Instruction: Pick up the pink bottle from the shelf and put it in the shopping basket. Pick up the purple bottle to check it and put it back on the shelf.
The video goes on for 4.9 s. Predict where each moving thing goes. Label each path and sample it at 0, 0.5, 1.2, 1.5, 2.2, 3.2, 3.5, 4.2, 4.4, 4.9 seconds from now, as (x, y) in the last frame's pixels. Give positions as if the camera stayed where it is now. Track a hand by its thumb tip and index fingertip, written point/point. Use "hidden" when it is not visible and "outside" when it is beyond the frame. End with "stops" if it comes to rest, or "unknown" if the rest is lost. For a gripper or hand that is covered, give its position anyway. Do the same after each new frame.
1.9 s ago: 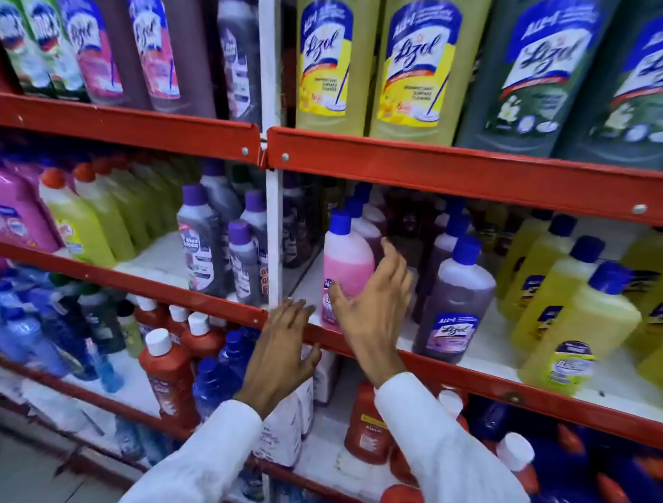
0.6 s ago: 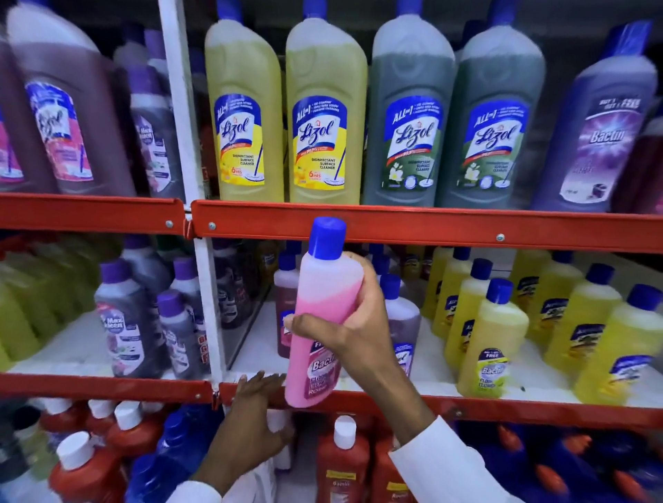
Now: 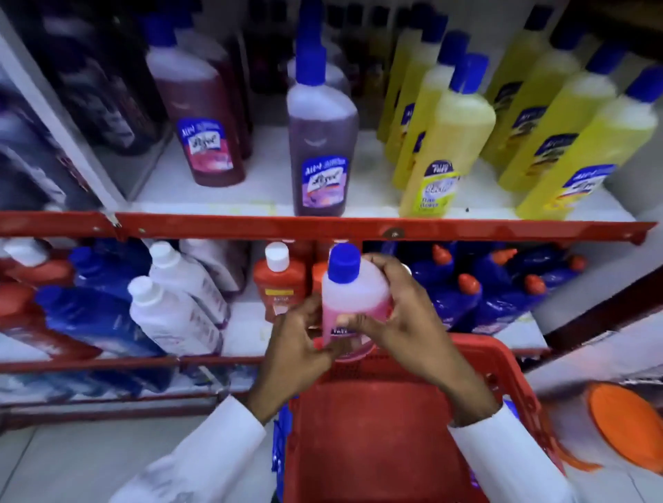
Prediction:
pink bottle with blue cap: (354, 306) (361, 382) (353, 381) stops
purple Lizol bottle: (322, 145) (322, 145) (322, 145) (322, 145) (348, 104) (316, 103) (340, 119) (322, 149) stops
left hand: (364, 342)/(351, 302) (357, 401)/(355, 381) (330, 303)/(336, 281) (284, 230)/(271, 195) (285, 245)/(280, 223) (283, 244)/(277, 224) (283, 243)/(277, 223) (286, 243)/(281, 222) (285, 244)/(280, 222) (378, 238)/(382, 215)
right hand: (336, 320)/(356, 264) (362, 385)/(362, 374) (365, 287)/(358, 273) (314, 179)/(374, 146) (344, 92)/(321, 49) (269, 125)/(367, 49) (289, 102)/(379, 76) (283, 147)/(351, 123) (285, 151)/(352, 120) (432, 174)/(488, 160)

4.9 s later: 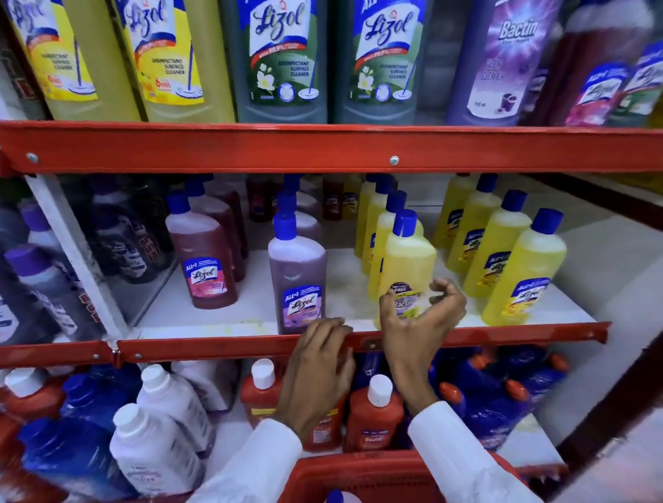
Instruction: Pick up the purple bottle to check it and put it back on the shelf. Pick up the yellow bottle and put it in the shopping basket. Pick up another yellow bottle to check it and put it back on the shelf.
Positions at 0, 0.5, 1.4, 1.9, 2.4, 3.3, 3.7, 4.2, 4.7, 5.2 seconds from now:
yellow Bactin bottle: (405, 272) (434, 258) (466, 286) (440, 421) outside (466, 497) (466, 497) hidden hidden hidden
yellow Lizol bottle: (525, 273) (525, 273) (525, 273) (525, 273) (525, 273) (525, 273) (521, 268) (614, 259) (641, 250) (580, 262)
left hand: (348, 352)/(350, 330) (365, 357)/(366, 329) (393, 376)/(378, 324) (439, 465)/(424, 425) outside (453, 370)/(455, 351) (462, 355)/(454, 322) (455, 359)/(458, 323) (455, 363)/(452, 327) (454, 364)/(452, 329)
right hand: (386, 294)/(431, 281) (415, 263)/(424, 241) (408, 288)/(465, 242) (424, 437)/(436, 389) outside/(417, 496) (510, 345)/(536, 325) (493, 287)/(542, 268) (626, 262)/(563, 234) (639, 255)/(618, 230) (537, 267)/(615, 243)

